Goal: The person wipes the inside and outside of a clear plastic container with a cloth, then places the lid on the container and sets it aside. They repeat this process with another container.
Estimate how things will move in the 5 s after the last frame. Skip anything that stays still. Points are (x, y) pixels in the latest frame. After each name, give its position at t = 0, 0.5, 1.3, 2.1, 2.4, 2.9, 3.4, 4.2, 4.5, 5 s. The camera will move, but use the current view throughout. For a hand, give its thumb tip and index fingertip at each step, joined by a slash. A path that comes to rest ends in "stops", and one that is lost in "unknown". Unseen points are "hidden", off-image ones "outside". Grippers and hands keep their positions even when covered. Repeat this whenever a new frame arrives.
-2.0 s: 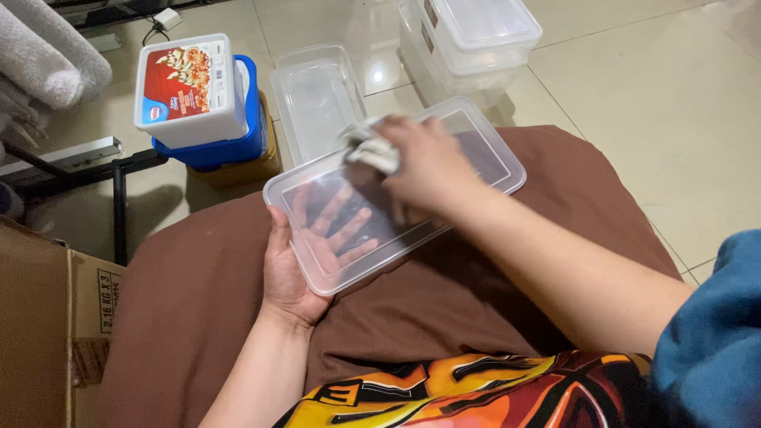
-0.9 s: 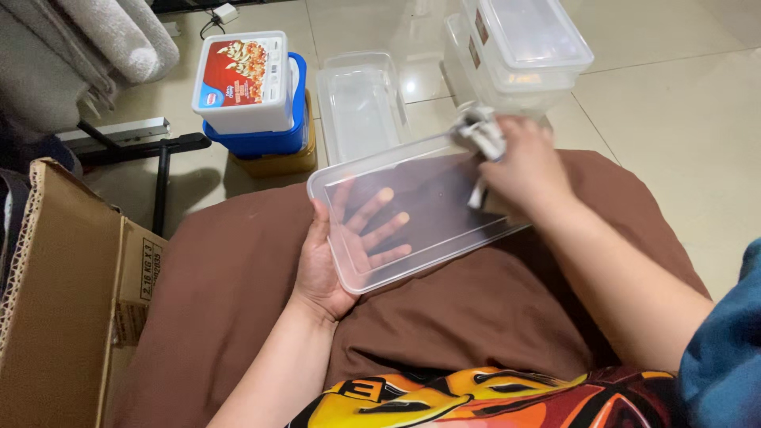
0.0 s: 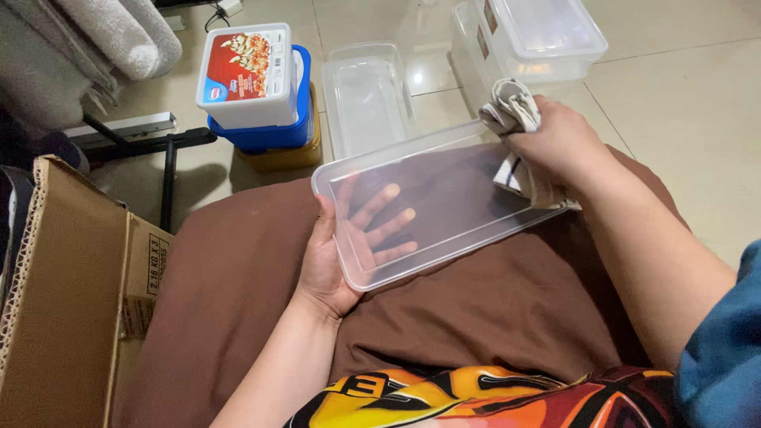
white cloth with dark stripes: (515, 133) (464, 144) (464, 143) (515, 134) (523, 140) (469, 135) (484, 130) (425, 151) (457, 146) (425, 161)
right hand: (513, 140)/(520, 117) (479, 170)/(471, 122) (476, 175)/(478, 120) (518, 152)/(521, 120) (527, 158)/(531, 141) (480, 154)/(480, 126) (486, 147)/(493, 114) (437, 175)/(433, 120) (466, 169)/(475, 134) (438, 186)/(429, 130)

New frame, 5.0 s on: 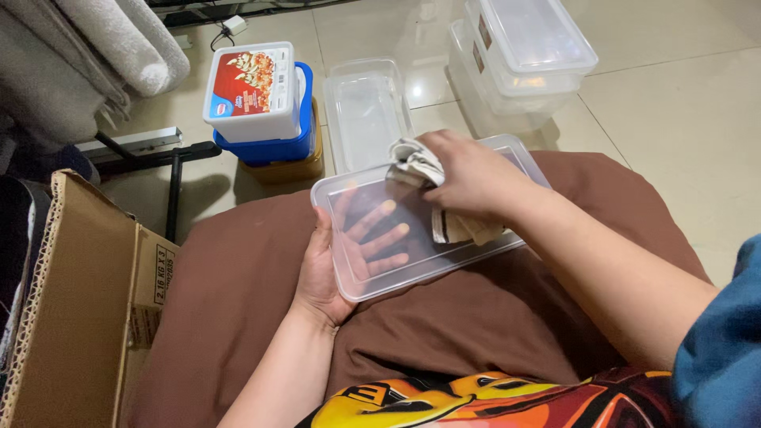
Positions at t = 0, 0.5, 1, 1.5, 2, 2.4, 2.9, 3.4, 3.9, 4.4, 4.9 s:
white cloth with dark stripes: (419, 171) (454, 151) (430, 181) (436, 165) (454, 163) (422, 178) (419, 174) (358, 215) (343, 223) (335, 254) (356, 292)
left hand: (316, 209)/(354, 185) (311, 208)/(355, 184) (309, 206)/(355, 183) (310, 205)/(356, 183) (310, 206)/(357, 183) (310, 206)/(354, 184) (299, 206)/(354, 185) (298, 209)/(371, 197) (310, 209)/(367, 195) (309, 210)/(360, 192) (303, 202)/(357, 183)
right hand: (431, 196)/(421, 142) (452, 167)/(459, 134) (451, 193)/(436, 160) (445, 180)/(437, 151) (458, 178)/(464, 148) (435, 199)/(431, 175) (423, 197)/(423, 170) (383, 243)/(350, 186) (376, 248)/(334, 198) (367, 274)/(326, 234) (386, 306)/(354, 281)

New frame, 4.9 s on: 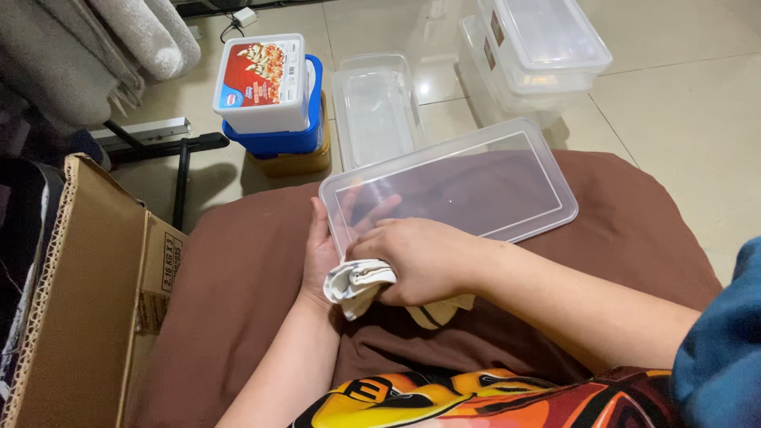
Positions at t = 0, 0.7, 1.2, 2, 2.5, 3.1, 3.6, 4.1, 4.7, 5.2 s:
clear plastic lid: (449, 202) (449, 203) (447, 202) (440, 189) (477, 131) (443, 215) (433, 214) stops
white cloth with dark stripes: (361, 283) (443, 261) (430, 193) (562, 112) (652, 82) (512, 160) (386, 234) (504, 161) (509, 153) (472, 146)
left hand: (311, 193)/(364, 176) (318, 196)/(362, 177) (320, 200)/(361, 180) (292, 197)/(360, 164) (285, 187)/(327, 168) (319, 211)/(358, 183) (308, 197)/(370, 182) (308, 199)/(357, 180) stops
right hand: (391, 298)/(360, 272) (456, 285)/(434, 264) (433, 221)/(414, 188) (564, 90)/(555, 93) (732, 25)/(679, 11) (517, 164)/(516, 153) (411, 261)/(374, 214) (497, 162)/(497, 146) (500, 156)/(506, 137) (479, 164)/(475, 135)

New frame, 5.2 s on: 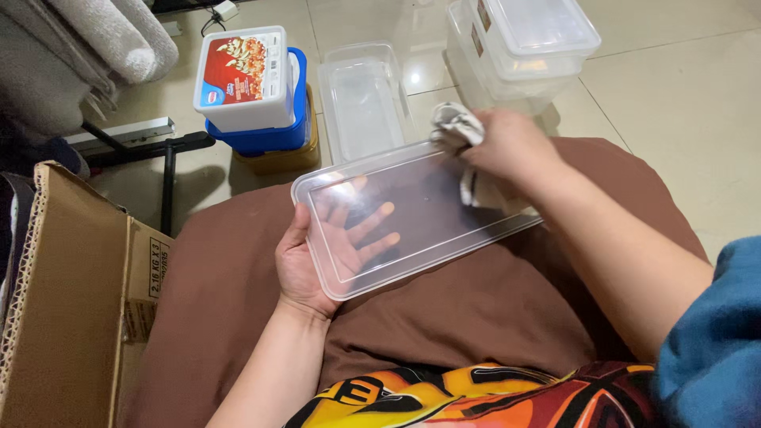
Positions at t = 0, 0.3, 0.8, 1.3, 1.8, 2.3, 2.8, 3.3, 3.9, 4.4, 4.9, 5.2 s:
white cloth with dark stripes: (461, 138) (462, 135) (467, 134) (452, 136) (422, 144) (411, 145) (386, 156) (350, 169) (331, 177) (305, 218) (314, 266) (326, 294)
left hand: (295, 201)/(342, 176) (295, 200)/(341, 175) (296, 201)/(343, 176) (295, 199)/(341, 175) (293, 198)/(343, 172) (285, 199)/(345, 176) (276, 200)/(336, 172) (278, 199)/(346, 173) (278, 199)/(348, 170) (301, 208)/(339, 186) (287, 201)/(339, 178) (271, 200)/(339, 169)
right hand: (468, 157)/(464, 126) (473, 152)/(465, 122) (480, 151)/(468, 121) (459, 152)/(458, 126) (432, 160)/(421, 128) (420, 168)/(412, 140) (402, 174)/(389, 146) (379, 179)/(351, 149) (364, 195)/(329, 162) (340, 234)/(300, 202) (347, 282)/(310, 251) (361, 304)/(316, 280)

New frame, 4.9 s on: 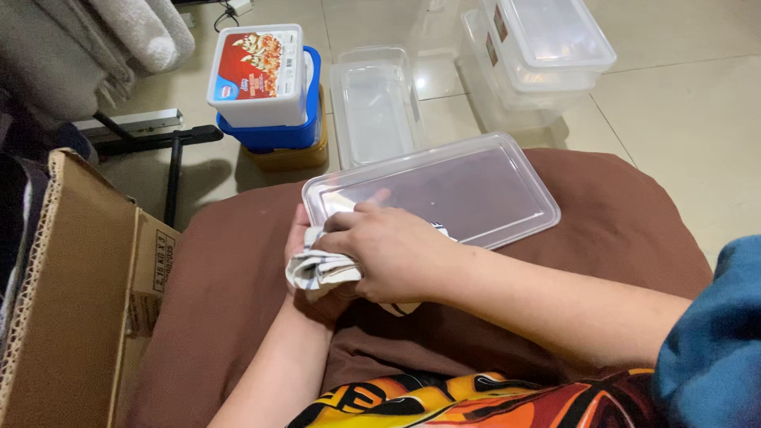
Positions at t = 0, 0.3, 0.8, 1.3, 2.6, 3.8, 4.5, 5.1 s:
clear plastic lid: (430, 208) (427, 203) (425, 206) (420, 208) (417, 211) (422, 194) (410, 186) (422, 190)
white cloth with dark stripes: (322, 265) (334, 293) (353, 304) (406, 260) (557, 196) (425, 129) (471, 115) (495, 110)
left hand: (298, 199)/(350, 179) (282, 198)/(350, 171) (304, 196)/(352, 178) (305, 201)/(342, 176) (313, 206)/(353, 182) (293, 205)/(336, 174) (278, 200)/(324, 166) (288, 200)/(334, 170)
right hand: (355, 282)/(319, 250) (368, 305)/(324, 279) (385, 316)/(349, 296) (421, 281)/(400, 255) (548, 198)/(544, 189) (420, 156)/(436, 113) (478, 139)/(480, 110) (504, 124)/(502, 92)

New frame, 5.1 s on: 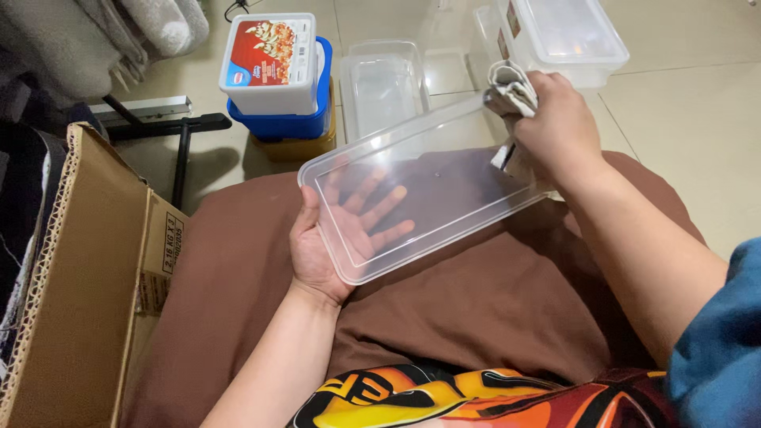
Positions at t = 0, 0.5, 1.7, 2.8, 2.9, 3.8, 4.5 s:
clear plastic lid: (436, 181) (439, 186) (444, 196) (438, 190) (438, 187) (442, 192) (446, 195)
white cloth with dark stripes: (511, 103) (507, 106) (464, 130) (467, 127) (487, 114) (474, 125) (426, 140)
left hand: (302, 185)/(348, 157) (300, 184)/(355, 158) (307, 185)/(363, 161) (300, 183)/(355, 155) (298, 183)/(354, 154) (304, 183)/(361, 157) (289, 182)/(363, 156)
right hand: (520, 117)/(519, 85) (518, 123)/(508, 102) (471, 153)/(469, 120) (488, 136)/(468, 113) (505, 130)/(485, 107) (478, 140)/(477, 119) (441, 156)/(430, 130)

